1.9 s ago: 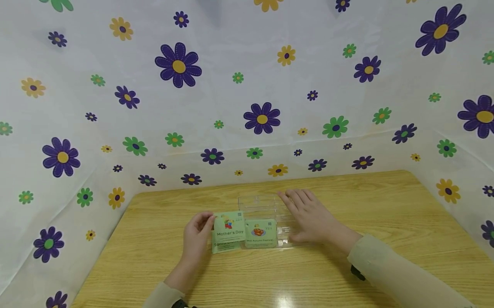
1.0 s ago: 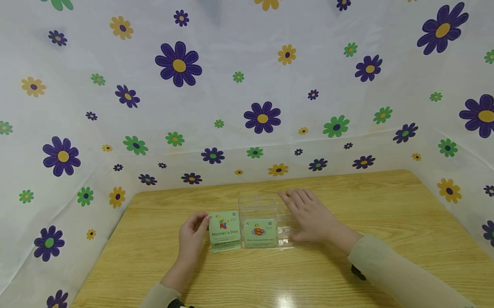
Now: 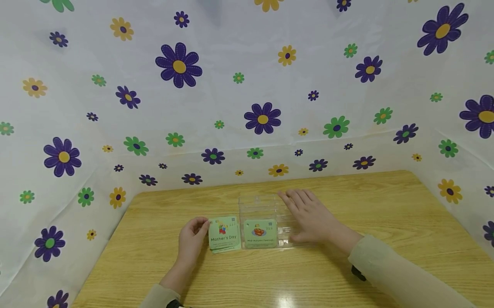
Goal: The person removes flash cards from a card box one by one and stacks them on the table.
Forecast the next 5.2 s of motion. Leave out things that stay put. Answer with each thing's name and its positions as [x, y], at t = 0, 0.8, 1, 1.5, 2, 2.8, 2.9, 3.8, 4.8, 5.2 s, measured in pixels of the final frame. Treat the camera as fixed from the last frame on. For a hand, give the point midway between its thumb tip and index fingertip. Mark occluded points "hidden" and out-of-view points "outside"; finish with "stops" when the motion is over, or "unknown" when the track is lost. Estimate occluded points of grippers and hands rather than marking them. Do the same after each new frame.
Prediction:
left hand: [204, 217] [207, 219] [207, 219] [207, 218] [206, 219] [206, 216] [206, 215] [209, 213] [219, 214] [222, 215]

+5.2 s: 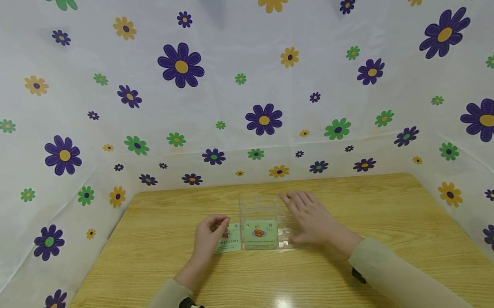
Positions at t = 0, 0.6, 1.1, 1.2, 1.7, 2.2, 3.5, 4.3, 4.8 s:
left hand: [223, 216] [228, 216] [231, 217] [232, 217] [234, 218] stops

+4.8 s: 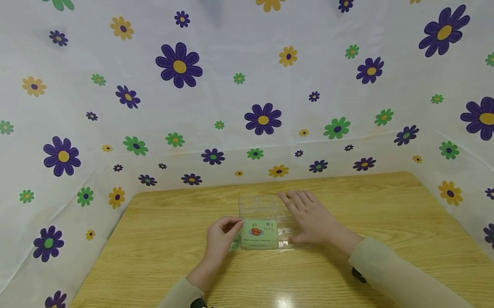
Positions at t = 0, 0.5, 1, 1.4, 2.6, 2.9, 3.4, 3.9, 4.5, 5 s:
green Mid-Autumn Festival flash card: [258, 234] [257, 232] [255, 230] [255, 228] [245, 223] [243, 223] [240, 225] [235, 226] [229, 226] [223, 227]
left hand: [236, 217] [235, 216] [233, 214] [233, 212] [224, 209] [222, 209] [218, 210] [214, 210] [208, 211] [202, 213]

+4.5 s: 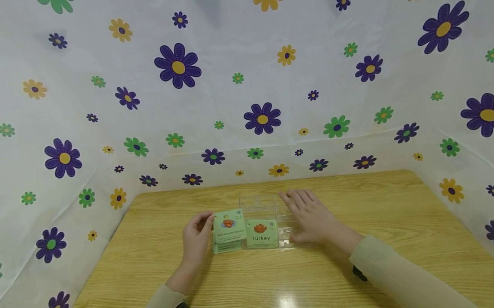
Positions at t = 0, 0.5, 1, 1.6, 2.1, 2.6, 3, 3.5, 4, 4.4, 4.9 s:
green Mid-Autumn Festival flash card: [229, 226] [224, 226] [223, 229] [225, 234] [225, 236] [225, 235] [225, 235] [228, 239] stops

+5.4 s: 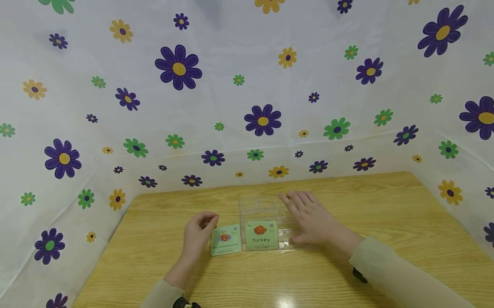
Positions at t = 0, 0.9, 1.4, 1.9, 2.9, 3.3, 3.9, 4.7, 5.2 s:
left hand: [212, 214] [222, 213] [228, 215] [234, 217] stops

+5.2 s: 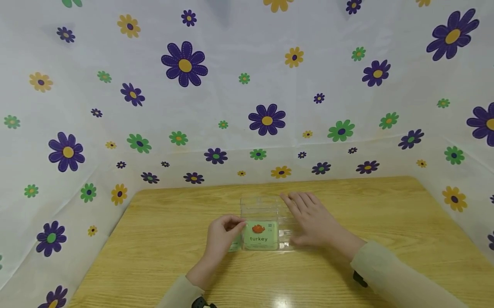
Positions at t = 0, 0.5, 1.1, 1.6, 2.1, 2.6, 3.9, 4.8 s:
green turkey flash card: [260, 234] [258, 233] [257, 231] [257, 230] [256, 228] [254, 227] [243, 225] [234, 225]
left hand: [238, 218] [237, 217] [235, 215] [235, 213] [234, 213] [233, 212] [221, 210] [212, 210]

